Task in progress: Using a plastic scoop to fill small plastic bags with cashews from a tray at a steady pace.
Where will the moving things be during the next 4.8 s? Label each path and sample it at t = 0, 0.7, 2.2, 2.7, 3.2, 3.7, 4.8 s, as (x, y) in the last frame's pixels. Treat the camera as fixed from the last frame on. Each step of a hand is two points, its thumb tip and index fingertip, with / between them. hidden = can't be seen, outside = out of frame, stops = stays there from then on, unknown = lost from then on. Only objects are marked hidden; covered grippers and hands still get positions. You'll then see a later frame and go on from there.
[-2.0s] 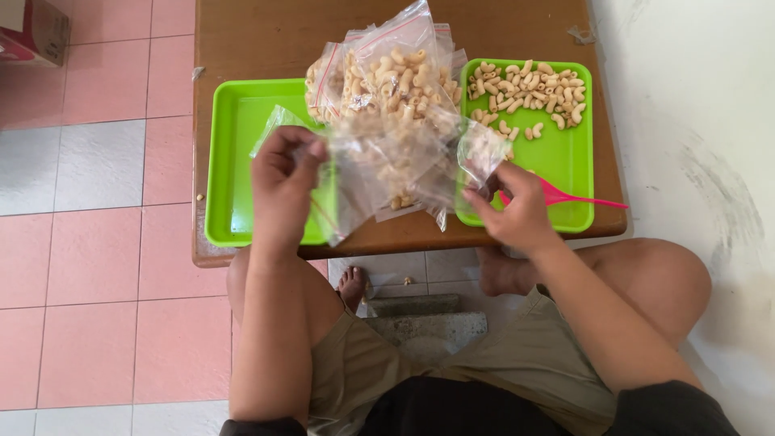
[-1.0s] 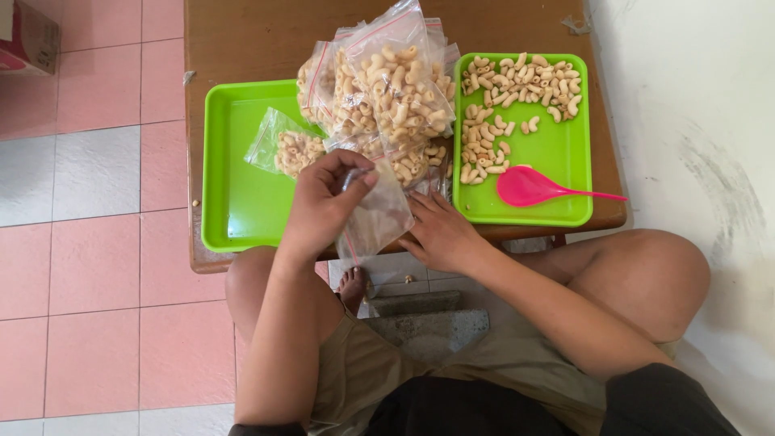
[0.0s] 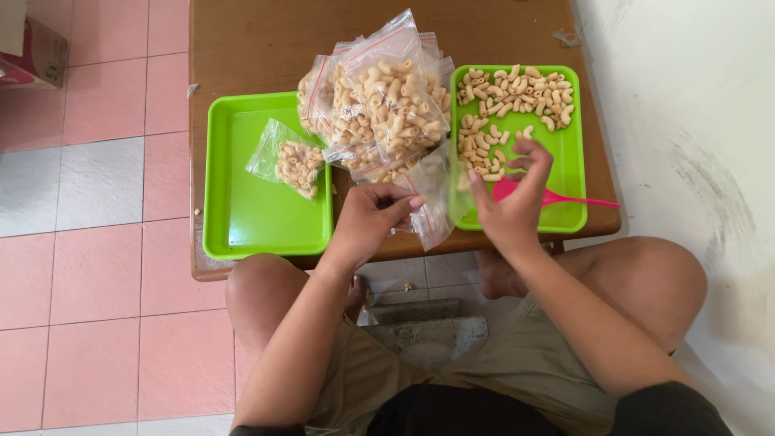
small clear zip bag: (432, 196) (435, 200) (448, 206) (453, 199) (447, 213) (433, 208) (438, 195)
pink plastic scoop: (545, 197) (545, 197) (545, 197) (545, 197) (545, 197) (545, 197) (555, 177)
left hand: (422, 199)/(418, 201) (443, 202)/(426, 212) (429, 216)/(428, 210) (434, 207)/(437, 202) (464, 242)/(448, 169) (448, 224)/(445, 177) (454, 209)/(422, 159)
right hand: (475, 169)/(517, 144) (443, 207)/(442, 208) (458, 204)/(464, 206) (461, 198)/(472, 184) (466, 201)/(457, 191) (440, 227)/(435, 216) (606, 182)/(588, 182)

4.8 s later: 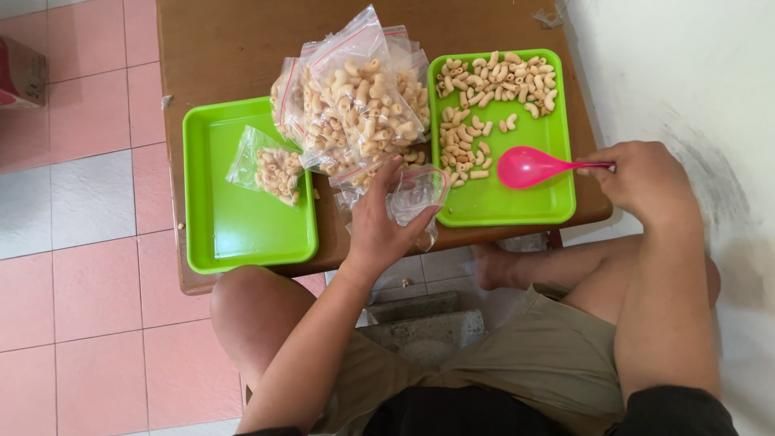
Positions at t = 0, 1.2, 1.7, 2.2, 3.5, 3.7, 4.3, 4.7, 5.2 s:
pink plastic scoop: (541, 167) (515, 170) (516, 167) (530, 147) (480, 158) (519, 150) (487, 181) (489, 180) (487, 158)
left hand: (436, 209)/(399, 160) (431, 204)/(389, 169) (437, 206)/(400, 160) (424, 197)/(406, 163) (439, 202)/(405, 160) (432, 197)/(396, 156) (425, 201)/(394, 151) (429, 204)/(397, 151) (439, 205)/(407, 157)
right hand: (594, 169)/(576, 170) (545, 172)/(556, 177) (552, 170)/(564, 176) (558, 153)/(568, 151) (517, 159)/(527, 153) (551, 155)/(561, 152) (511, 181)/(519, 180) (515, 179)/(521, 178) (526, 164)/(528, 156)

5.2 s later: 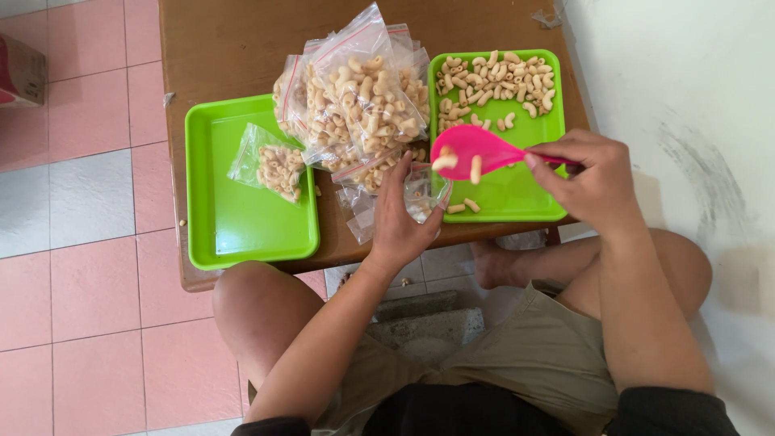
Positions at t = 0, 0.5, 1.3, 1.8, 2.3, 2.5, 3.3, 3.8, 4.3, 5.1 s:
pink plastic scoop: (488, 154) (493, 130) (497, 155) (491, 140) (509, 123) (533, 108) (517, 128) (487, 165) (490, 136) (526, 158)
right hand: (526, 159)/(528, 151) (539, 142)/(542, 142) (523, 159)/(529, 159) (530, 147)/(533, 146) (549, 136)/(557, 127) (567, 125)/(571, 120) (544, 142)/(550, 138) (517, 168)/(522, 165) (532, 145)/(536, 140) (560, 166)/(564, 161)

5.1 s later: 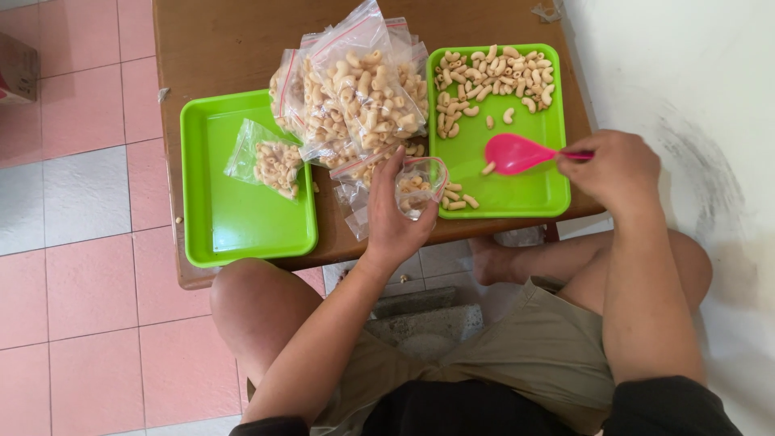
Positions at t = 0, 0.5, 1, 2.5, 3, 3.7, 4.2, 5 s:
pink plastic scoop: (526, 154) (491, 175) (501, 169) (506, 121) (486, 184) (501, 152) (473, 152) (476, 127)
right hand: (560, 161)/(563, 157) (525, 175)/(529, 172) (533, 169)/(537, 166) (547, 131)/(550, 128) (515, 179)/(518, 176) (536, 155)/(540, 155) (515, 155)/(523, 148) (509, 144)/(501, 141)

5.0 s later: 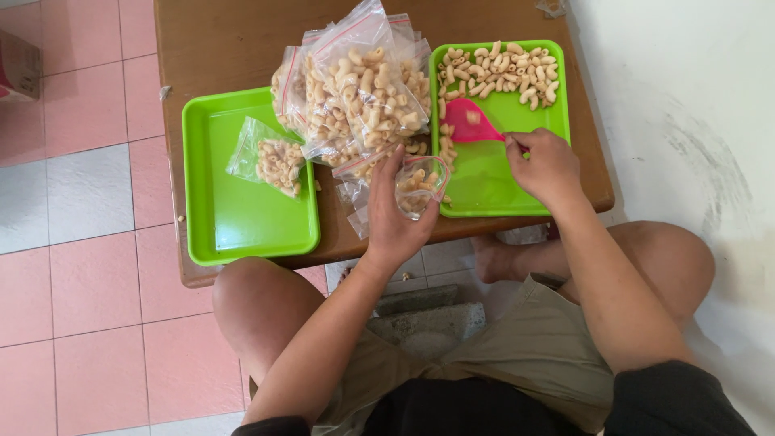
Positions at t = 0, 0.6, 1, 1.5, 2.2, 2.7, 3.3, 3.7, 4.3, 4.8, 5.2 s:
pink plastic scoop: (478, 125) (483, 152) (501, 138) (483, 164) (497, 130) (510, 138) (490, 182) (508, 157) (478, 156) (531, 89) (504, 90)
right hand: (512, 141)/(504, 139) (518, 156)/(515, 155) (540, 146)/(537, 146) (516, 163)/(517, 162) (544, 139)/(540, 139) (550, 148)/(545, 139) (523, 178)/(527, 176) (550, 159)/(546, 158) (523, 161)/(520, 150) (561, 118)/(561, 105) (526, 122)/(525, 109)

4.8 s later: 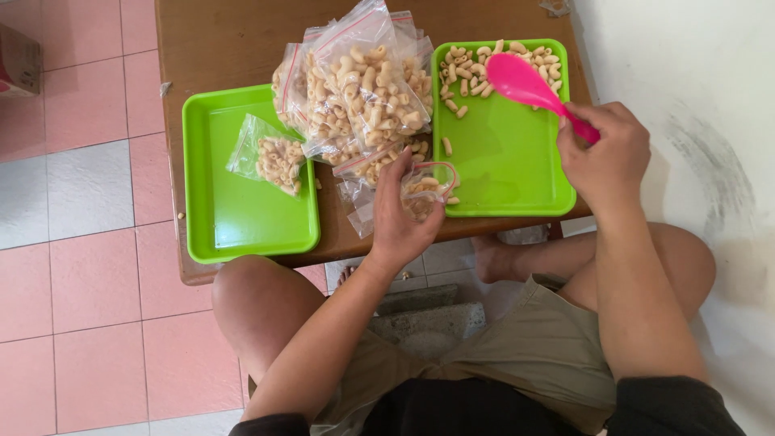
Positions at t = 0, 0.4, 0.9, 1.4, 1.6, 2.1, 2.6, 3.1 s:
pink plastic scoop: (535, 90) (507, 91) (484, 145) (502, 137) (486, 146) (509, 140) (502, 157) (495, 156)
single cashew piece: hidden (481, 38) (438, 14) stops
left hand: (439, 197)/(409, 149) (435, 198)/(400, 146) (433, 196)/(399, 144) (437, 195)/(403, 145) (439, 196)/(405, 146) (437, 195)/(404, 148) (442, 197)/(397, 162) (445, 195)/(406, 150)
right hand: (565, 120)/(565, 106) (529, 123)/(528, 109) (516, 155)/(515, 154) (551, 149)/(542, 146) (543, 155)/(534, 149) (551, 151)/(547, 147) (538, 161)/(540, 136) (534, 160)/(529, 136)

